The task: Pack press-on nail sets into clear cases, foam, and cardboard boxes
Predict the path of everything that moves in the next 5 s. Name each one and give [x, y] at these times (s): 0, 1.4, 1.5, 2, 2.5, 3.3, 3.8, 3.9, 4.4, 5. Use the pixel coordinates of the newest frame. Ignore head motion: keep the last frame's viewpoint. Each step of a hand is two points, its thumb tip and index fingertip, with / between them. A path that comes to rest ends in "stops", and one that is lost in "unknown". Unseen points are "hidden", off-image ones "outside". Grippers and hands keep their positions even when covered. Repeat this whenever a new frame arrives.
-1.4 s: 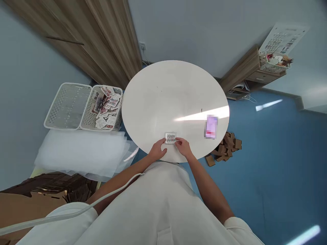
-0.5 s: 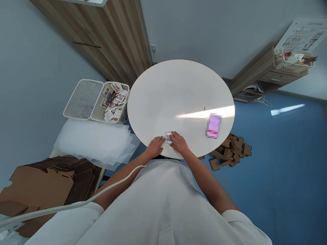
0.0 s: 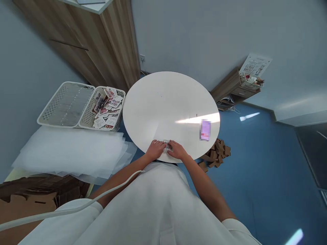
white foam wrapping sheet: [167, 137] [168, 143] [168, 143] [170, 145] [168, 147] [166, 140] [167, 139] [166, 139] stops
left hand: [162, 151]/[167, 147] [162, 140]/[162, 137] [161, 139]/[161, 137] [167, 150]/[172, 143] [168, 154]/[168, 148] [159, 140]/[158, 139] [153, 141]/[152, 141] [152, 143]/[152, 142] [162, 148]/[166, 138] [162, 145]/[161, 143]
right hand: [169, 153]/[167, 145] [178, 144]/[174, 142] [177, 143]/[174, 142] [177, 143]/[174, 142] [171, 154]/[169, 148] [175, 141]/[175, 137] [180, 141]/[181, 137] [179, 141]/[181, 137] [168, 149]/[167, 139] [168, 145]/[169, 142]

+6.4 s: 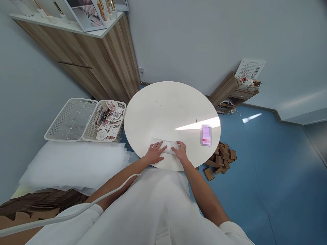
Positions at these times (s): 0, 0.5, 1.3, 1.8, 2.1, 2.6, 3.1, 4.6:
white foam wrapping sheet: [167, 146] [166, 147] [165, 148] [160, 151] [161, 152] [164, 152] [167, 147] [166, 149]
left hand: [163, 158]/[167, 147] [163, 160]/[168, 148] [164, 164]/[169, 153] [156, 153]/[148, 149] [156, 152]/[153, 151] [161, 152]/[159, 151] [165, 157]/[168, 156] [160, 153]/[162, 150]
right hand: [173, 148]/[176, 143] [174, 148]/[176, 150] [173, 153]/[173, 146] [167, 159]/[168, 147] [167, 160]/[167, 148] [166, 160]/[167, 147] [169, 151]/[168, 147] [170, 150]/[170, 151]

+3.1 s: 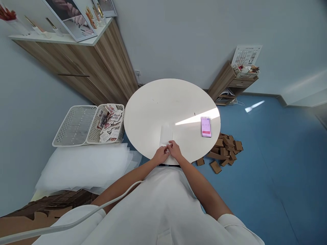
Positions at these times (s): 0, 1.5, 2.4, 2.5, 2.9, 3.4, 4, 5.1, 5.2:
white foam wrapping sheet: [166, 142] [167, 144] [167, 145] [167, 145] [164, 143] [137, 127] [132, 123] stops
left hand: [167, 152]/[169, 151] [162, 149]/[163, 146] [163, 152]/[159, 146] [162, 152]/[158, 147] [160, 152]/[158, 144] [137, 137]/[132, 131] [135, 137]/[129, 130] [108, 198]/[108, 189] [94, 212]/[93, 202]
right hand: [170, 146]/[168, 142] [171, 145]/[171, 146] [173, 155]/[175, 145] [175, 153]/[177, 144] [168, 150]/[168, 145] [138, 133]/[141, 128] [135, 132]/[140, 125] [141, 175]/[139, 171] [133, 180]/[130, 176]

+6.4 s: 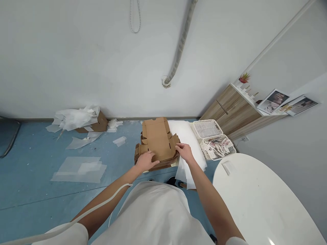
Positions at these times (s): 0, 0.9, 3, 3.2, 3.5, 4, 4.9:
brown cardboard mailer box: [157, 140] [157, 143] [241, 219] [245, 224] [244, 223] [247, 224] [241, 218]
left hand: [160, 162]/[156, 157] [155, 156]/[154, 160] [230, 209]/[224, 207] [231, 211]/[226, 208] [232, 208]/[228, 201] [232, 211]/[233, 195] [230, 213]/[239, 212]
right hand: [176, 147]/[175, 144] [166, 168]/[166, 164] unknown

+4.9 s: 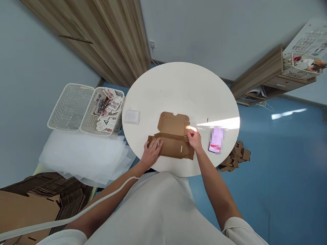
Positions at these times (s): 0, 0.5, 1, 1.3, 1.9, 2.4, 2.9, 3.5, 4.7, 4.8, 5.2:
brown cardboard mailer box: [172, 137] [169, 142] [167, 143] [164, 144] [163, 146] [165, 147] [172, 145] [175, 144] [179, 140] [179, 138] [179, 136]
left hand: [158, 154]/[163, 142] [157, 155]/[165, 141] [147, 157]/[139, 140] [146, 152]/[146, 144] [149, 153]/[148, 148] [153, 156]/[150, 145] [163, 164]/[163, 140] [169, 164]/[165, 140] [167, 159]/[162, 147] [166, 157]/[161, 145] [162, 154]/[157, 142]
right hand: [189, 134]/[189, 130] [175, 155]/[181, 139] [172, 161]/[173, 143] [170, 164]/[170, 144] [167, 168]/[169, 147] unknown

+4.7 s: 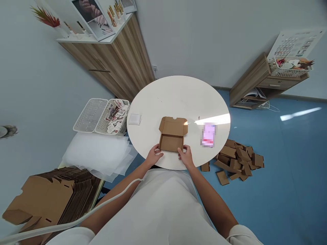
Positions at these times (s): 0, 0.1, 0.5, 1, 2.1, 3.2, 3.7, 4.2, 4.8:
white foam wrapping sheet: [134, 119] [134, 119] [134, 119] [134, 119] [149, 133] [172, 140] [172, 140] [172, 140] hidden
brown cardboard mailer box: [172, 135] [172, 134] [172, 132] [172, 132] [172, 132] [172, 132] [172, 129] [173, 139] [174, 142]
left hand: [162, 153]/[158, 144] [162, 151]/[158, 142] [158, 149]/[154, 140] [133, 126]/[128, 121] [146, 136]/[145, 131] [158, 127]/[156, 127] [153, 121]/[162, 125] [156, 126]/[163, 131] [166, 144]/[162, 139]
right hand: [179, 149]/[183, 146] [179, 148]/[182, 145] [183, 146]/[188, 144] [144, 128]/[147, 125] [155, 138]/[156, 133] [188, 132]/[190, 129] [191, 125]/[183, 124] [193, 133]/[186, 133] [184, 152]/[187, 146]

